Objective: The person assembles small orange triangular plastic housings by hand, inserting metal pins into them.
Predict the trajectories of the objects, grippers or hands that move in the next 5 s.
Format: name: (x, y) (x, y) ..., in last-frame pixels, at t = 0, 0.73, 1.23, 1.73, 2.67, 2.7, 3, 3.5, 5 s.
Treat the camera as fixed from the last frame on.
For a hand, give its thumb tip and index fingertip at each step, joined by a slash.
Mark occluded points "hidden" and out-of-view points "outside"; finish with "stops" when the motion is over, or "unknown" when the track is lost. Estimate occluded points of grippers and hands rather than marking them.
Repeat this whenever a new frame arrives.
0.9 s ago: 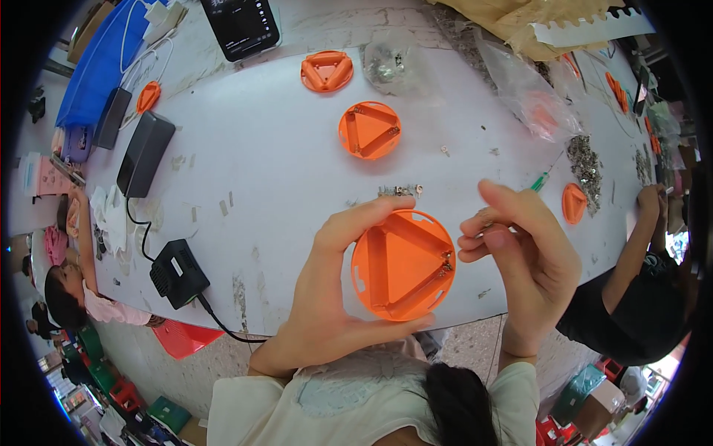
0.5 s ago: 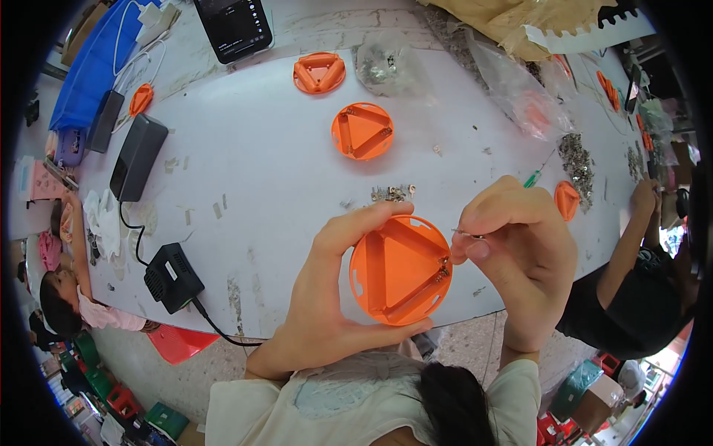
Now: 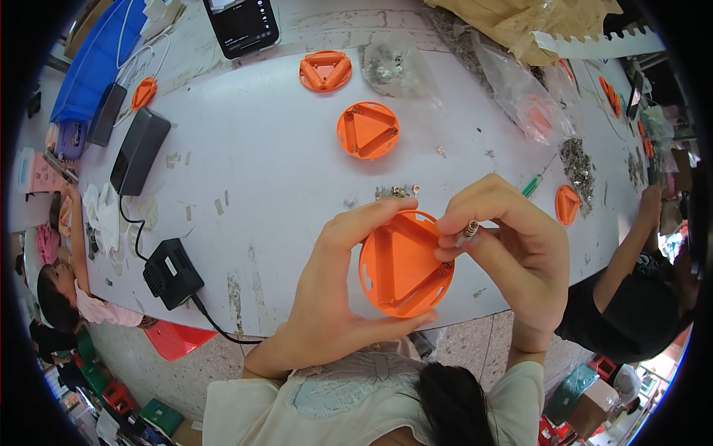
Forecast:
round orange plastic housing with triangular recess: (407, 264) (401, 257) (402, 259) (410, 271) (409, 279) (408, 280) (408, 286) (396, 311) (412, 274)
small metal spring contact pin: (469, 232) (438, 225) (436, 236) (412, 229) (407, 230) (406, 231) (405, 234) (398, 253) (408, 220)
left hand: (427, 313)/(395, 204) (425, 304)/(387, 199) (426, 309)/(388, 198) (428, 324)/(396, 207) (426, 361)/(388, 219) (425, 357)/(388, 220) (420, 361)/(390, 225) (403, 388)/(381, 240) (421, 326)/(396, 208)
right hand: (476, 243)/(453, 226) (462, 231)/(427, 208) (458, 250)/(444, 231) (436, 238)/(428, 218) (435, 234)/(430, 217) (434, 235)/(429, 217) (433, 239)/(430, 215) (420, 258)/(420, 226) (422, 230)/(408, 208)

